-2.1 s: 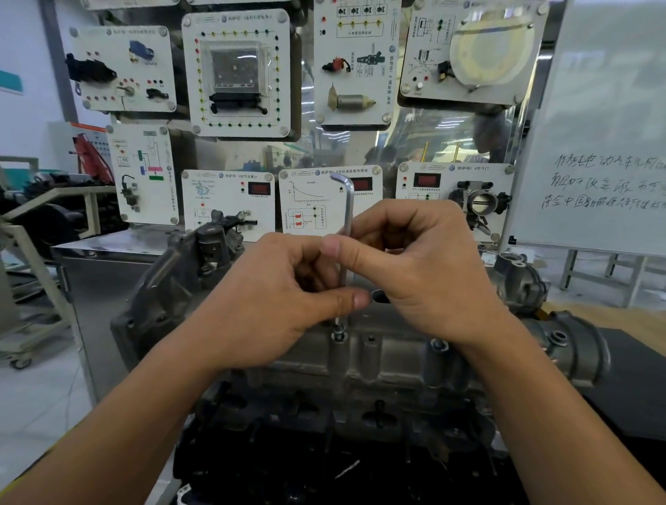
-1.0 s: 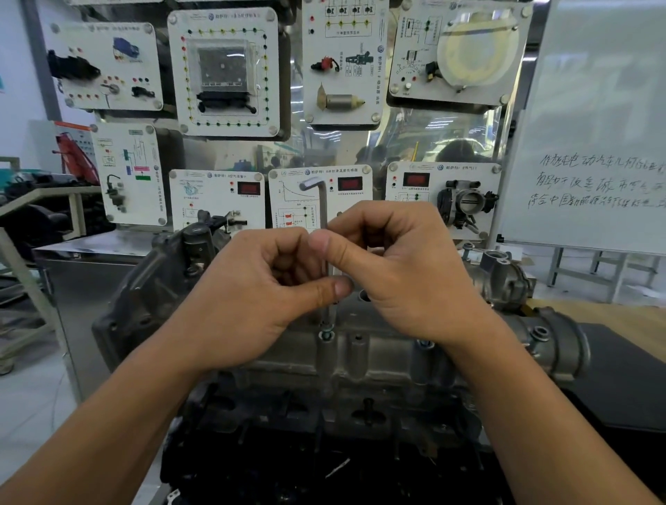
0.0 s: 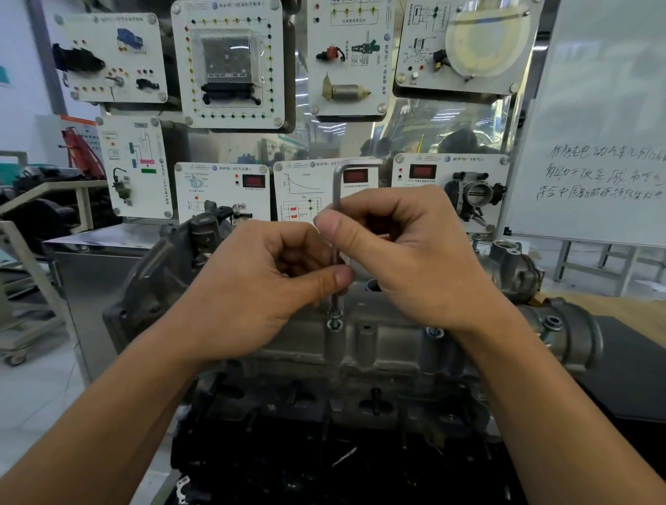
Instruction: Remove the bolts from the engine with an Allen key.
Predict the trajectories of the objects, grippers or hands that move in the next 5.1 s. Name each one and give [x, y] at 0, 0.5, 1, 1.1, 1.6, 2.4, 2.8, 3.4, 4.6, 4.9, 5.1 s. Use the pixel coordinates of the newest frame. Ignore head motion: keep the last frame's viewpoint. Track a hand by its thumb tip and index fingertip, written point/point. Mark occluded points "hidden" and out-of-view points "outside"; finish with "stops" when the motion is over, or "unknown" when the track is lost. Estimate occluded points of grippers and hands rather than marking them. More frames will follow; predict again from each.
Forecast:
silver L-shaped Allen key: [336, 231] [339, 234] [338, 229] [335, 230] [341, 233] [341, 221] [352, 222] [237, 193] [237, 243] [223, 243] [228, 246]
left hand: [354, 276]/[351, 269] [343, 265]/[365, 266] [360, 268]/[357, 253] [354, 269]/[370, 260] [374, 269]/[340, 273] [346, 273]/[359, 266] [371, 266]/[357, 261] [257, 256]/[261, 241] [245, 267]/[267, 258] [253, 264]/[230, 269] [246, 260]/[255, 258]
right hand: [321, 220]/[318, 237] [333, 211]/[315, 227] [324, 223]/[330, 225] [332, 219]/[324, 231] [326, 212]/[326, 235] [341, 201]/[329, 225] [341, 190]/[348, 227] [236, 197]/[240, 193] [230, 214]/[230, 244] [190, 220]/[211, 235] [200, 212]/[217, 241]

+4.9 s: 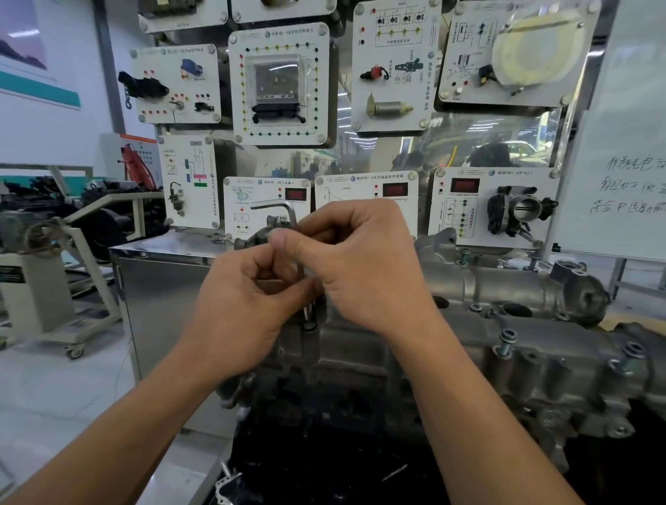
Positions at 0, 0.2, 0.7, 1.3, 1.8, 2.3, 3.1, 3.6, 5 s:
left hand: [327, 278]/[299, 281] [321, 275]/[324, 272] [324, 281]/[320, 283] [312, 279]/[333, 264] [329, 281]/[304, 280] [320, 285]/[315, 271] [325, 287]/[308, 277] [311, 283]/[322, 272] [318, 274]/[327, 266]
right hand: [273, 237]/[292, 251] [281, 229]/[296, 256] [288, 233]/[299, 257] [308, 227]/[306, 253] [289, 245]/[306, 260] [290, 237]/[298, 258] [290, 238]/[301, 252] [305, 229]/[295, 250] [299, 230]/[292, 241]

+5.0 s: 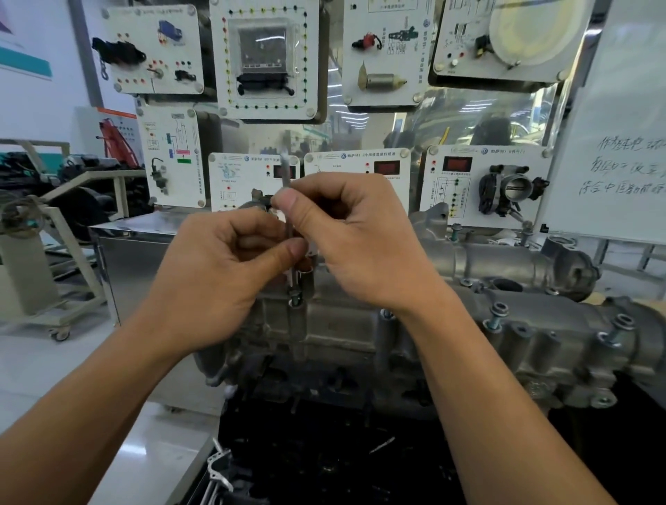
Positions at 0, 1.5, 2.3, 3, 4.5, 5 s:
left hand: [304, 245]/[314, 238] [324, 249]/[302, 233] [324, 248]/[318, 226] [313, 240]/[320, 217] [296, 246]/[317, 229] [305, 241]/[327, 229]

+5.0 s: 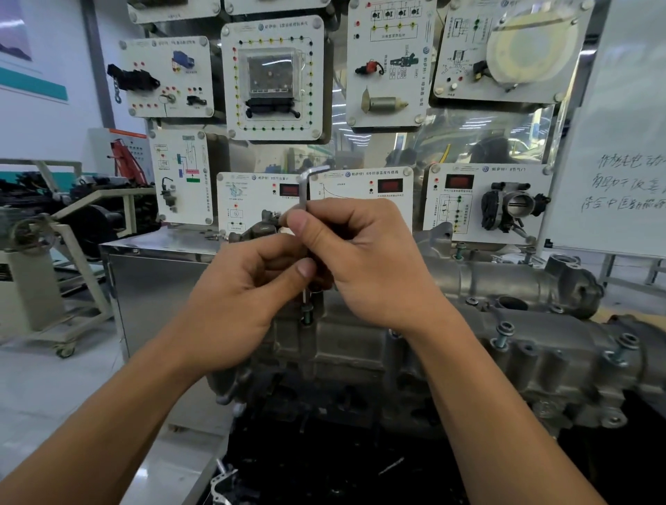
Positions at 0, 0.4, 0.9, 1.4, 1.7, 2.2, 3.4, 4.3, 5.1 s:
silver L-shaped Allen key: [305, 234] [298, 236] [303, 236] [304, 238] [296, 242] [297, 235] [296, 207] [360, 229] [304, 231]
left hand: [316, 263]/[336, 250] [333, 261]/[289, 274] [324, 266]/[320, 255] [310, 282]/[329, 257] [331, 285]/[313, 259] [311, 276]/[321, 261] [310, 251]/[308, 242] [319, 263]/[330, 257] [312, 286]/[319, 285]
right hand: [295, 217]/[280, 230] [292, 217]/[288, 230] [292, 224]/[288, 233] [299, 216]/[289, 237] [282, 231]/[277, 244] [289, 227]/[280, 243] [284, 204]/[277, 218] [391, 196]/[383, 240] [293, 189]/[283, 210]

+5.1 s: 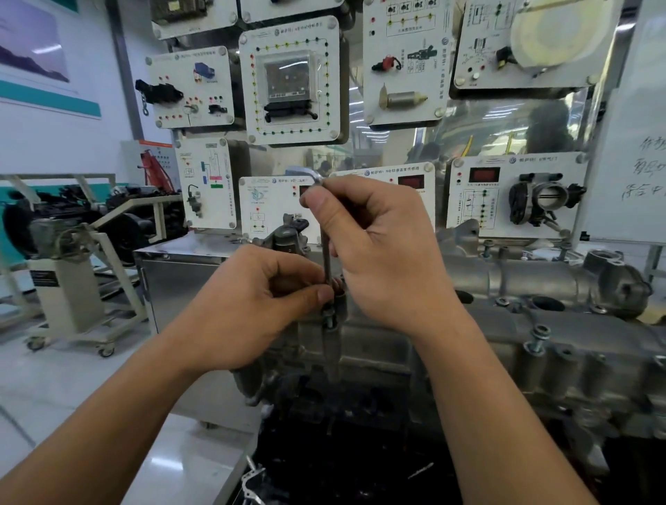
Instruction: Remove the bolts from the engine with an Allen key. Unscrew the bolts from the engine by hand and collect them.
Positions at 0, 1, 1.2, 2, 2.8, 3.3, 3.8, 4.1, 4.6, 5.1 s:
silver L-shaped Allen key: [326, 234] [456, 162] outside hidden hidden hidden hidden hidden hidden hidden
long steel socket-head bolt: hidden hidden hidden hidden hidden [529, 296] [461, 370] [456, 394] [409, 436] hidden
long steel socket-head bolt: [539, 338] [539, 338] hidden hidden hidden hidden hidden [501, 281] [396, 395] hidden
long steel socket-head bolt: [424, 326] [424, 326] hidden hidden hidden hidden hidden hidden hidden [386, 405]
left hand: [335, 289]/[342, 288] [447, 194]/[448, 189] outside unknown
right hand: [314, 193]/[304, 214] [445, 138]/[460, 163] outside unknown

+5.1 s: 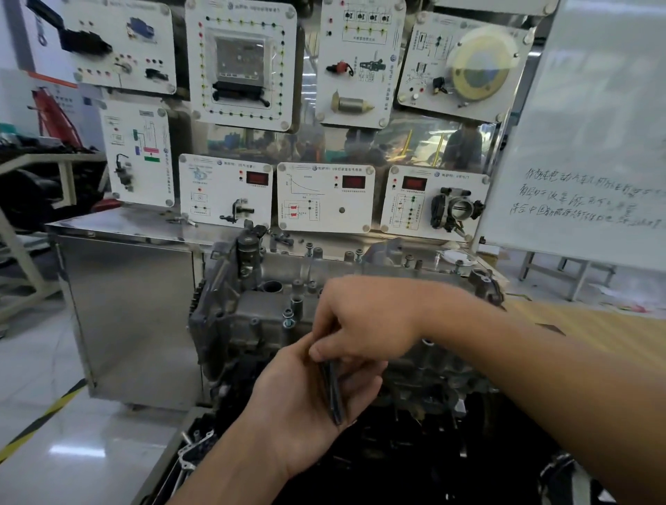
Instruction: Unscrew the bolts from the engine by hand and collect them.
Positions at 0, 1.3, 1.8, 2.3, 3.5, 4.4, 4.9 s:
long steel socket-head bolt: [288, 319] [277, 350] [281, 299] hidden hidden hidden hidden
bunch of long steel bolts: [334, 394] [288, 359] [288, 305] [337, 322] [380, 300] [410, 296] [421, 299]
left hand: [331, 331]/[370, 339] [291, 302]/[321, 310] [283, 259]/[313, 261] [330, 273]/[361, 269] [364, 259]/[401, 263] [391, 254]/[428, 261] [404, 254]/[437, 249]
right hand: [305, 344]/[319, 354] [284, 277]/[287, 276] [348, 300]/[360, 295] [306, 286]/[316, 297] [375, 248]/[373, 255] [470, 303]/[468, 299] [398, 267]/[389, 272]

